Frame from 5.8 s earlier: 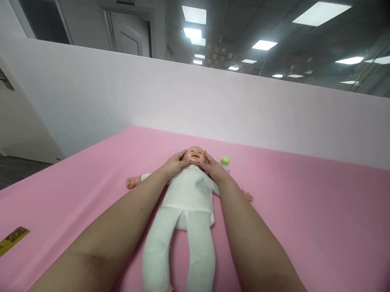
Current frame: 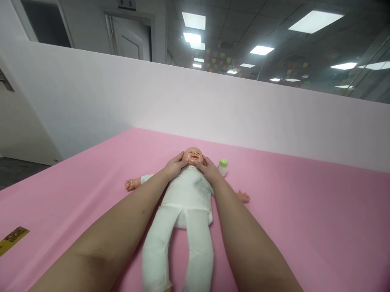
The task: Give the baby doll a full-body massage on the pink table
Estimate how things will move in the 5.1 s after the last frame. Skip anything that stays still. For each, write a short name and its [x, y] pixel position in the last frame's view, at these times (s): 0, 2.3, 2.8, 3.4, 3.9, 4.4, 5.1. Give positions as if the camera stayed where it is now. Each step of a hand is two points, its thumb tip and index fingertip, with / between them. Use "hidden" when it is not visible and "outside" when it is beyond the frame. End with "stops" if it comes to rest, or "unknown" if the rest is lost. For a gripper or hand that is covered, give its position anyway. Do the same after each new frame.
right hand: [195, 161]/[198, 155] [206, 165]/[206, 159] [219, 170]/[221, 156] [220, 165]/[219, 158] [215, 162]/[213, 154] [156, 212]/[164, 178] [155, 208]/[168, 176]

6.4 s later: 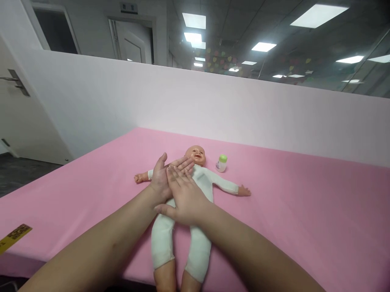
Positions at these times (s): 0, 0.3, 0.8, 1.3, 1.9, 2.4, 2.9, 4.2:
left hand: [168, 153]/[189, 158] [164, 152]/[182, 156] [166, 153]/[186, 157] [160, 151]/[177, 154] [166, 152]/[184, 157] [187, 172]/[190, 171] [185, 179]/[187, 169] [197, 183]/[199, 170]
right hand: [153, 208]/[167, 169] [158, 206]/[170, 170] [153, 211]/[166, 169] [151, 215]/[165, 174] [154, 204]/[167, 170] [187, 202]/[182, 187] [188, 207]/[183, 188] [202, 181]/[203, 170]

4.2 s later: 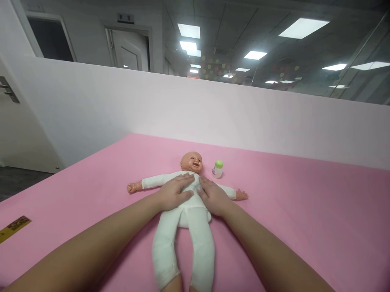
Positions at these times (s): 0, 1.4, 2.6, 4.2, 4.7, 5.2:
left hand: [193, 192]/[194, 177] [179, 190]/[182, 177] [185, 185]/[182, 172] [188, 205]/[193, 207] [190, 189]/[192, 176] [182, 181]/[181, 172]
right hand: [198, 188]/[199, 177] [201, 188]/[200, 178] [200, 192]/[200, 178] [197, 188]/[200, 175] [196, 193]/[199, 177] [196, 209]/[186, 198]

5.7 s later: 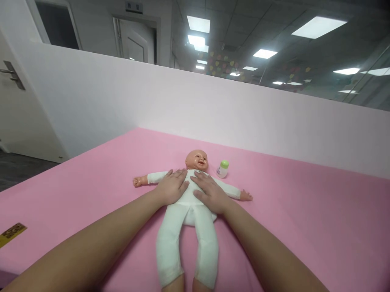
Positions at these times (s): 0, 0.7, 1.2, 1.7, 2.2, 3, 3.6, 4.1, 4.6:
left hand: [189, 182]/[188, 171] [150, 177]/[152, 168] [149, 173]/[148, 165] [151, 165]/[150, 164] [151, 166]/[150, 164] [149, 165]/[150, 164] [151, 164]/[150, 164] [152, 168]/[151, 163] [151, 162]/[149, 165]

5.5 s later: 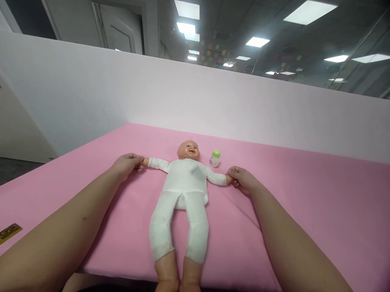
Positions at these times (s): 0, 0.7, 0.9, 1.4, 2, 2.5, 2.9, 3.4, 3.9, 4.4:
left hand: [145, 159]/[142, 160] [144, 161]/[144, 158] [144, 160]/[144, 159] [142, 160]/[144, 158] [141, 161]/[144, 158] [142, 162]/[144, 158] [144, 162]/[144, 158] [144, 157]/[142, 160] [144, 161]/[144, 158] [158, 160]/[158, 160]
right hand: [228, 172]/[231, 175] [231, 174]/[228, 172] [230, 175]/[230, 175] [229, 175]/[227, 173] [229, 171]/[228, 173] [230, 176]/[227, 174] [231, 175]/[228, 172] [230, 169]/[234, 175] [232, 174]/[228, 172] [224, 168]/[224, 167]

